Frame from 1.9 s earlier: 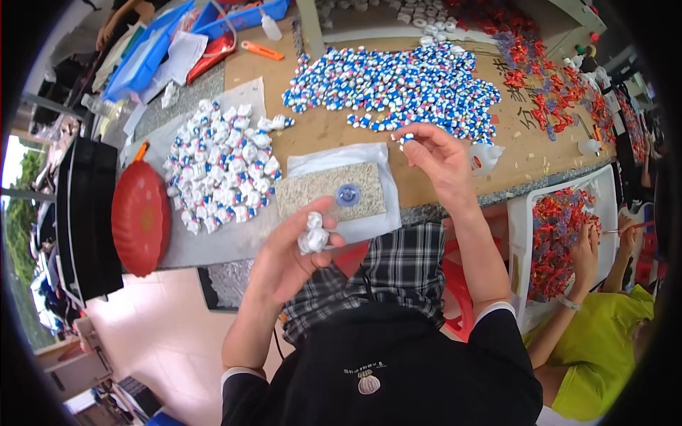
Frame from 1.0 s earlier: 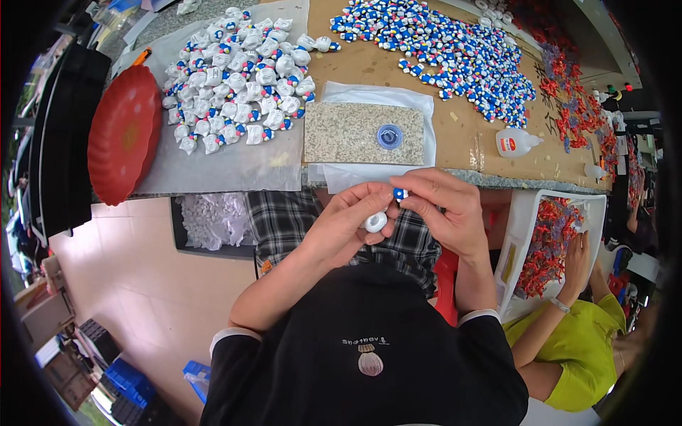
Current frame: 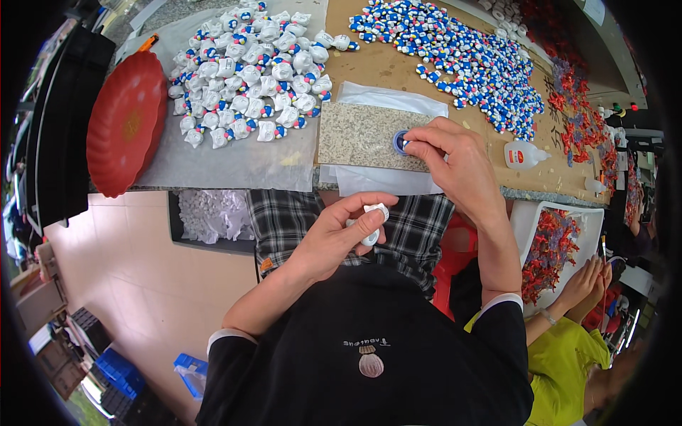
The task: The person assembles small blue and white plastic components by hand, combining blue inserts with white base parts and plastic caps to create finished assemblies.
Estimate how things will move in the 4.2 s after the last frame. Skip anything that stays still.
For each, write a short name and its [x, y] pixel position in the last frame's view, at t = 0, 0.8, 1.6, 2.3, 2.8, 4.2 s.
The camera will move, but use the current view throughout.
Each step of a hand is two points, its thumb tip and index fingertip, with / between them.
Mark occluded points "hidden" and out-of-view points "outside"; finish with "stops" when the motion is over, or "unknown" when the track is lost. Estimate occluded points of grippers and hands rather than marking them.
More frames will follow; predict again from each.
bunch of white plastic figurine heads: [371, 222] [371, 199] [256, 72] [309, 158] [356, 210] [367, 195]
blue and white figurine body: [405, 144] [392, 193] [292, 62] hidden hidden hidden
blue and white figurine body: hidden hidden [431, 78] [458, 112] [456, 144] [399, 188]
left hand: [378, 209]/[392, 204] [369, 198]/[375, 182] [289, 71]/[271, 54] [297, 148]/[313, 127] [342, 185]/[371, 188] [371, 202]/[375, 174]
right hand: [415, 145]/[413, 137] [403, 190]/[398, 183] [436, 88]/[435, 77] [455, 117]/[455, 106] [455, 148]/[457, 134] [410, 189]/[402, 176]

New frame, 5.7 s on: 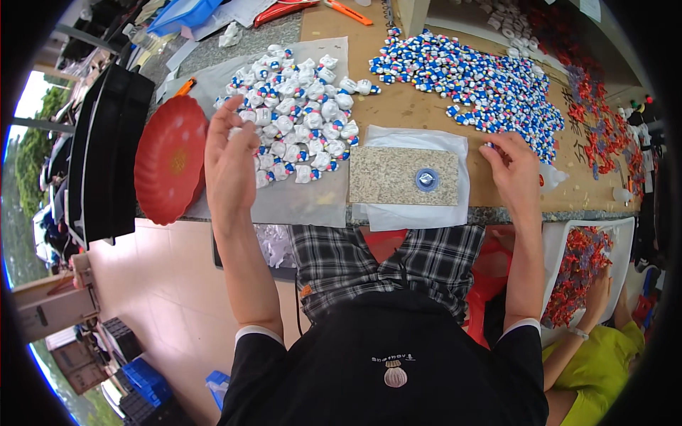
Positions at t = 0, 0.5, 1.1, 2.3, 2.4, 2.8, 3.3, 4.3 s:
bunch of white plastic figurine heads: [234, 133] [360, 229] [385, 236] [404, 225] [401, 224] [269, 120] hidden hidden
blue and white figurine body: [489, 146] [493, 166] [426, 175] [414, 226] [412, 226] [284, 115] hidden hidden
blue and white figurine body: hidden hidden hidden hidden hidden hidden [457, 112] [440, 117]
left hand: [243, 118]/[244, 100] [342, 228]/[358, 207] [381, 242]/[385, 224] [405, 237]/[402, 218] [401, 235]/[399, 216] [278, 124]/[266, 111] [247, 75]/[240, 66] [488, 24]/[486, 11]
right hand: [485, 151]/[487, 137] [489, 171]/[495, 158] [437, 182]/[432, 169] [416, 231]/[414, 220] [414, 232]/[413, 219] [444, 181]/[443, 159] [467, 122]/[466, 104] [444, 125]/[444, 112]

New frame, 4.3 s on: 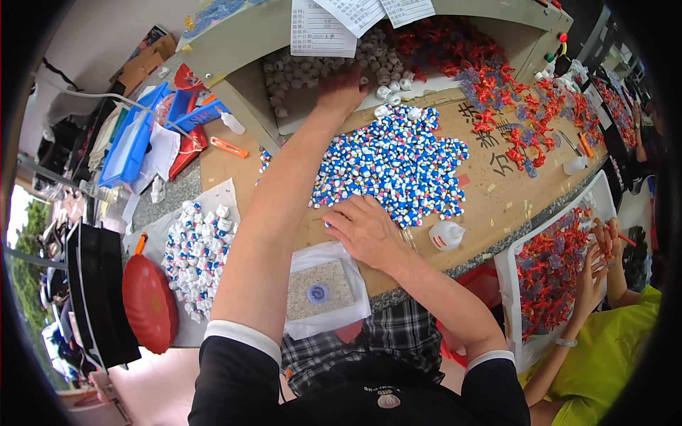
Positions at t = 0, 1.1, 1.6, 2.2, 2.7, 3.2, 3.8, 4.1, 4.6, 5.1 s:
bunch of white plastic figurine heads: hidden [289, 347] [326, 345] [310, 347] [313, 338] [308, 342] [170, 264] [223, 321] [300, 349] [311, 355]
blue and white figurine body: [328, 224] [344, 274] [337, 329] [320, 291] [324, 334] [331, 340] hidden hidden hidden hidden
blue and white figurine body: hidden hidden hidden hidden hidden hidden [345, 221] [355, 225] [371, 247] [321, 290]
left hand: [364, 83]/[359, 69] [278, 324]/[295, 320] [331, 334]/[339, 325] [302, 336]/[317, 323] [327, 344]/[316, 325] [329, 347]/[319, 327] [177, 249]/[168, 248] [206, 308]/[214, 291] [284, 338]/[301, 327] [307, 350]/[323, 334]
right hand: [335, 229]/[330, 217] [353, 273]/[338, 268] [344, 329]/[334, 321] [328, 292]/[321, 286] [332, 336]/[323, 326] [332, 348]/[326, 334] [349, 226]/[346, 213] [355, 234]/[352, 223] [376, 249]/[373, 238] [331, 292]/[323, 285]

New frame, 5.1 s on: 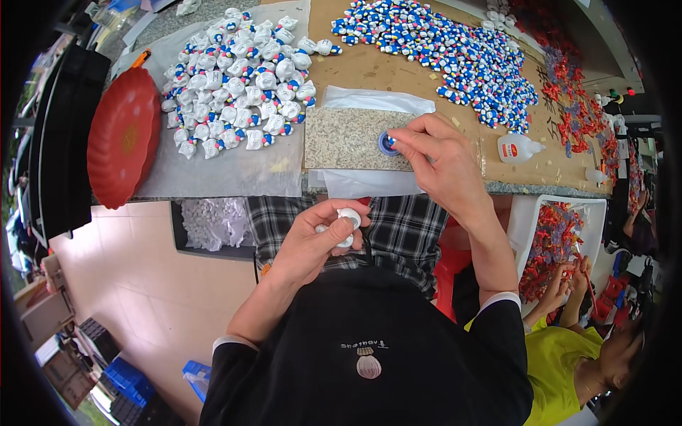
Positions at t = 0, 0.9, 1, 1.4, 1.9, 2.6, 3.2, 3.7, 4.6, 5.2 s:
bunch of white plastic figurine heads: [343, 226] [358, 201] [355, 203] [347, 210] [326, 184] [177, 103] [368, 217] [347, 215] [347, 213] [357, 209]
blue and white figurine body: [390, 142] [383, 192] [382, 197] [381, 205] [360, 179] hidden hidden hidden hidden hidden
blue and white figurine body: hidden hidden hidden hidden hidden [435, 90] [396, 189] [385, 199] [402, 144] [378, 204]
left hand: [345, 215]/[362, 202] [375, 207]/[374, 184] [376, 209]/[372, 186] [375, 212]/[368, 195] [349, 187]/[347, 167] [198, 73]/[194, 66] [367, 204]/[384, 193] [372, 208]/[381, 197] [339, 189]/[370, 191] [371, 217]/[370, 181]
right hand: [403, 148]/[396, 137] [394, 197]/[384, 182] [392, 202]/[384, 186] [385, 209]/[378, 192] [368, 188]/[359, 167] [441, 96]/[440, 84] [399, 193]/[394, 174] [393, 200]/[386, 185] [407, 151]/[402, 139] [386, 208]/[381, 191]

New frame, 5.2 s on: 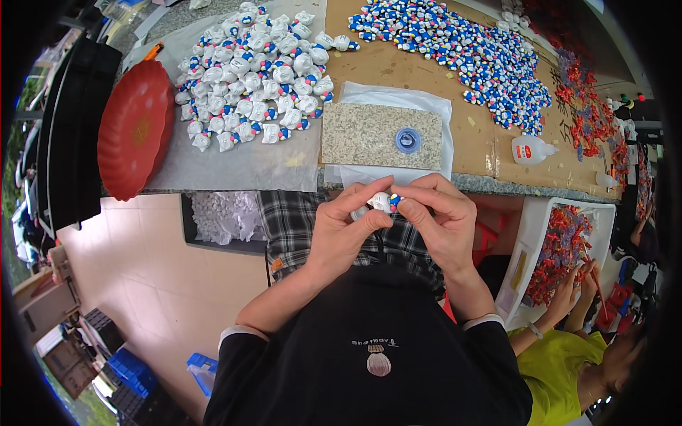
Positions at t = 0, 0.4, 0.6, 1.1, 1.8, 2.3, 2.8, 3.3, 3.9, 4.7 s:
bunch of white plastic figurine heads: [373, 206] [362, 202] [273, 135] [313, 164] [362, 201] [360, 192] [381, 186] [371, 187] hidden hidden
blue and white figurine body: [394, 201] [384, 199] [301, 120] hidden hidden hidden hidden hidden hidden hidden
blue and white figurine body: hidden hidden hidden [476, 100] [408, 144] [407, 140] [400, 184] [385, 189] hidden hidden
left hand: [387, 214]/[386, 178] [386, 210]/[384, 175] [297, 129]/[289, 103] [193, 61]/[188, 53] [354, 205]/[365, 182] [356, 198]/[362, 173] [380, 196]/[380, 168] [376, 197]/[374, 173] [206, 29]/[196, 17] [506, 20]/[501, 2]
right hand: [402, 206]/[398, 188] [391, 207]/[385, 188] [444, 138]/[443, 120] [473, 104]/[469, 89] [421, 148]/[417, 137] [417, 143]/[412, 134] [408, 184]/[404, 170] [387, 193]/[384, 175] [471, 97]/[481, 87] [451, 101]/[454, 85]

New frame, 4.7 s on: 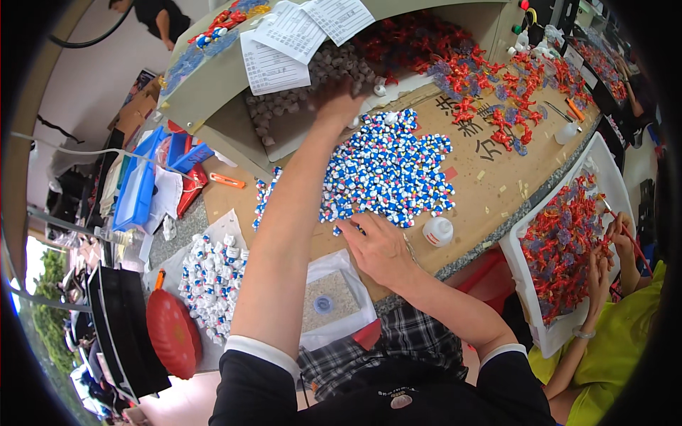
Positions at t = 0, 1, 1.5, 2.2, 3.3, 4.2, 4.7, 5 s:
bunch of white plastic figurine heads: hidden [278, 286] [329, 359] [343, 351] [328, 346] [321, 348] [191, 310] [181, 317]
blue and white figurine body: hidden [360, 230] [362, 240] [351, 343] [324, 299] [337, 338] hidden hidden
left hand: [369, 97]/[356, 80] [264, 265]/[285, 259] [314, 345]/[332, 337] [350, 340]/[355, 338] [328, 342]/[336, 329] [332, 344]/[330, 330] [197, 295]/[190, 291] [179, 297]/[178, 289]
right hand: [353, 238]/[346, 225] [356, 239]/[353, 221] [365, 243]/[362, 235] [362, 339]/[346, 336] [332, 299]/[326, 295] [341, 340]/[334, 334] [366, 249]/[360, 238] [374, 226]/[370, 217]

